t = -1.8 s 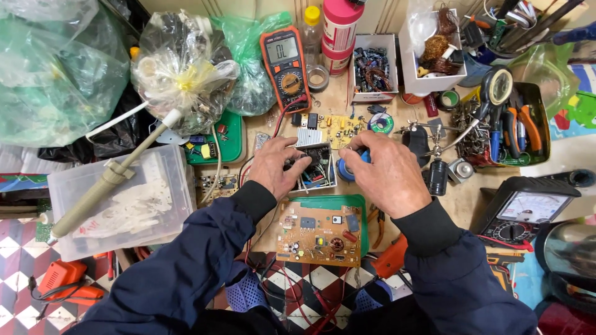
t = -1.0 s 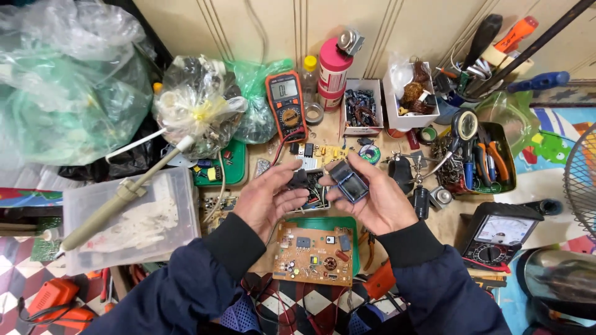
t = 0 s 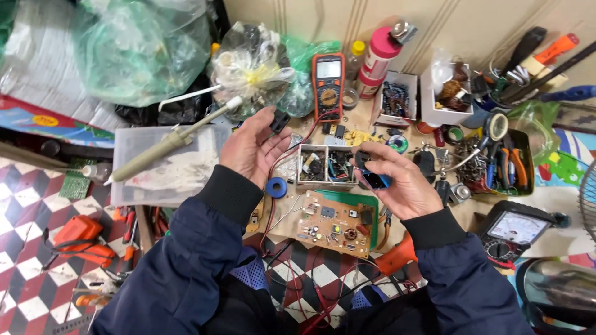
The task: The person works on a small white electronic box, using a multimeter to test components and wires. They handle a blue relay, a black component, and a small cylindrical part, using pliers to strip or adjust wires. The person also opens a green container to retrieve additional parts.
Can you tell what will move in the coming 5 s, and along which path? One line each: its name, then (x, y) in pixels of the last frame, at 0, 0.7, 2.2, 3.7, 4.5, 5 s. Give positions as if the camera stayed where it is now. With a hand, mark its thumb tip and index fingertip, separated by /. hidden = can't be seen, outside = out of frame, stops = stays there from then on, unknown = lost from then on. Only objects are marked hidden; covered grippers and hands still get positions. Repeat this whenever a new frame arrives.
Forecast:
flat black component: (278, 122) (207, 131) (203, 146) (101, 213) stops
dark blue cylindrical capacitors: (371, 173) (364, 161) (285, 192) hidden (275, 256) (283, 253)
green container lid: (186, 252) (186, 252) (186, 252) (186, 252) (186, 252) (121, 302)
left hand: (270, 113)/(272, 109) (221, 115)/(227, 109) (225, 135)/(227, 126) (164, 285)/(165, 275) (177, 286)/(164, 293) (224, 274)/(225, 282)
right hand: (366, 164)/(362, 144) (363, 139)/(350, 133) (275, 195)/(276, 189) (250, 249)/(246, 236) (275, 246)/(272, 244) (282, 247)/(277, 244)

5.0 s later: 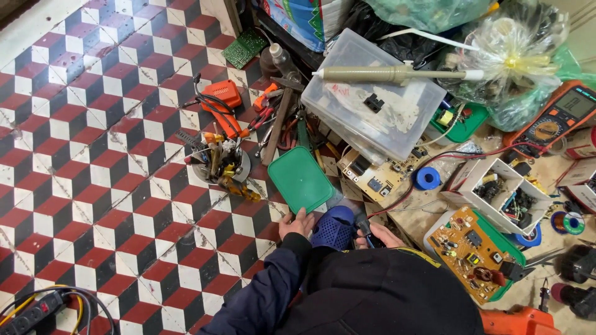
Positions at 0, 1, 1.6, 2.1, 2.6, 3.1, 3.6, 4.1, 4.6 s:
dark blue cylindrical capacitors: (369, 234) (358, 236) (354, 229) (357, 233) (350, 232) (302, 213) (294, 208) (296, 210) (298, 213)
green container lid: (300, 180) (278, 188) (277, 188) (272, 184) (269, 181) (271, 175) (271, 177) (269, 175) (261, 166)
translucent parts container: (317, 189) (280, 191) (279, 189) (275, 186) (272, 182) (288, 181) (287, 182) (284, 181) (286, 191)
left hand: (301, 208)/(290, 213) (285, 198)/(294, 211) (281, 199)/(287, 217) (274, 198)/(263, 217) (264, 195)/(268, 210) (262, 195)/(263, 207) (264, 199)/(258, 215) (257, 192)/(260, 203) (245, 187)/(249, 194)
right hand: (375, 229)/(367, 222) (361, 222)/(358, 219) (353, 239)/(353, 220) (356, 223)/(356, 217) (353, 225)/(347, 220) (297, 206)/(296, 200) (288, 208)/(287, 193) (298, 214)/(292, 200) (296, 214)/(295, 201)

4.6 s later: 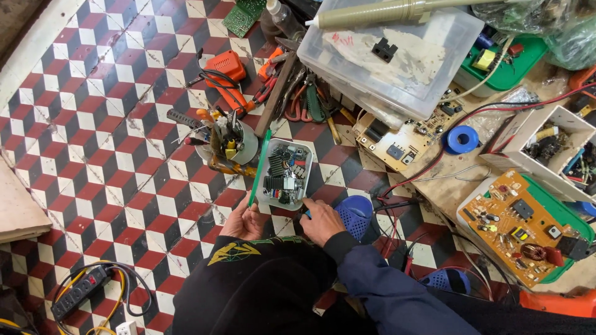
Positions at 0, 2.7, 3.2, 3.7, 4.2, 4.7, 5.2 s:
green container lid: (260, 168) (310, 183) (310, 183) (302, 194) (332, 202) stops
right hand: (305, 215)/(303, 200) outside outside outside (567, 196)/(586, 181) (579, 272)/(584, 252) outside

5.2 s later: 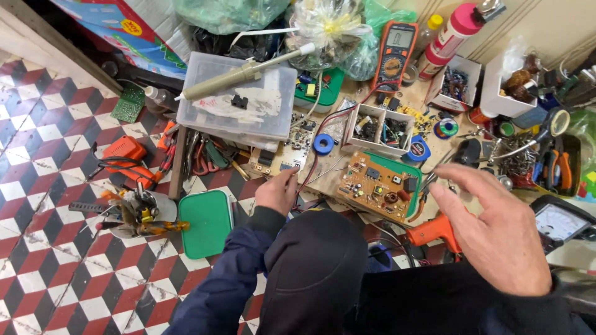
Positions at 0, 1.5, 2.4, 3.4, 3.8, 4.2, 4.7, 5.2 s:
left hand: (293, 177)/(293, 167) (355, 127)/(350, 120) (367, 216)/(369, 185) (269, 154)/(268, 138) (260, 139)/(264, 137) (270, 141)/(274, 141) (282, 154)/(278, 143) (325, 156)/(325, 146)
right hand: (437, 194)/(440, 171) (443, 136)/(437, 136) (465, 140)/(458, 139) (443, 121)/(441, 114) (430, 149)/(432, 141) (430, 150)/(430, 143) (435, 152)/(436, 145) (436, 122)/(438, 113)

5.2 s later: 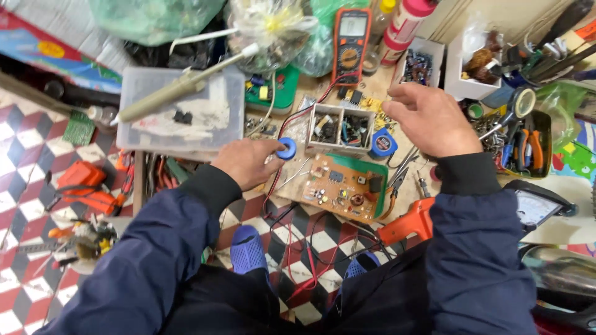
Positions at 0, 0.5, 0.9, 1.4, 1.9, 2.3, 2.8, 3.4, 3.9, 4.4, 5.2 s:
left hand: (279, 161)/(279, 148) (317, 139)/(319, 127) (317, 137)/(319, 127) (356, 146)/(358, 138) (354, 150)/(356, 135) (345, 139)/(352, 118) (311, 139)/(308, 141) (306, 140)/(311, 126) (320, 146)/(322, 142) (324, 141)/(316, 142) (323, 133)/(324, 138)
right hand: (388, 110)/(392, 97) (408, 110)/(413, 99) (412, 108)/(418, 103) (414, 108)/(420, 103) (411, 106)/(416, 102) (410, 108)/(417, 102) (402, 116)/(407, 109) (397, 121)/(403, 110) (394, 123)/(402, 112) (398, 122)/(405, 112) (401, 121)/(409, 113)

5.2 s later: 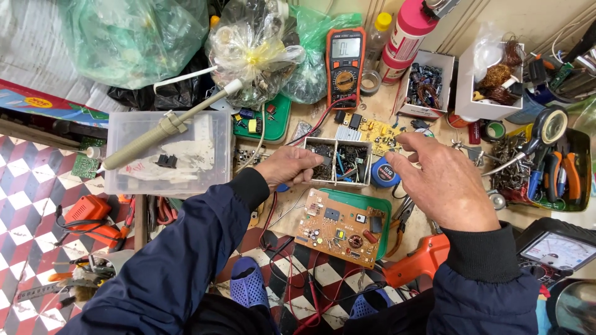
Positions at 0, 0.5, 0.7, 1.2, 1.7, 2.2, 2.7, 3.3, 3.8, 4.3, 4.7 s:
small black relay: hidden hidden hidden hidden hidden hidden (343, 152) (347, 152) (364, 176) (426, 178) (431, 137)
left hand: (318, 162)/(321, 166) (318, 163)/(318, 169) (318, 166)/(317, 172) (344, 174)/(334, 170) (334, 177)/(329, 178) (341, 165)/(338, 148) (344, 155)/(342, 147) (338, 146)/(341, 148) (360, 170)/(360, 175) (345, 176)/(344, 170) (340, 167)/(341, 159)
right hand: (393, 157)/(404, 144) (395, 158)/(406, 143) (395, 159)/(406, 145) (397, 161)/(405, 147) (403, 164)/(413, 149) (404, 165)/(413, 150) (409, 167)/(419, 152) (408, 165)/(414, 159) (374, 180)/(372, 167) (416, 182)/(417, 172) (434, 143)/(439, 137)

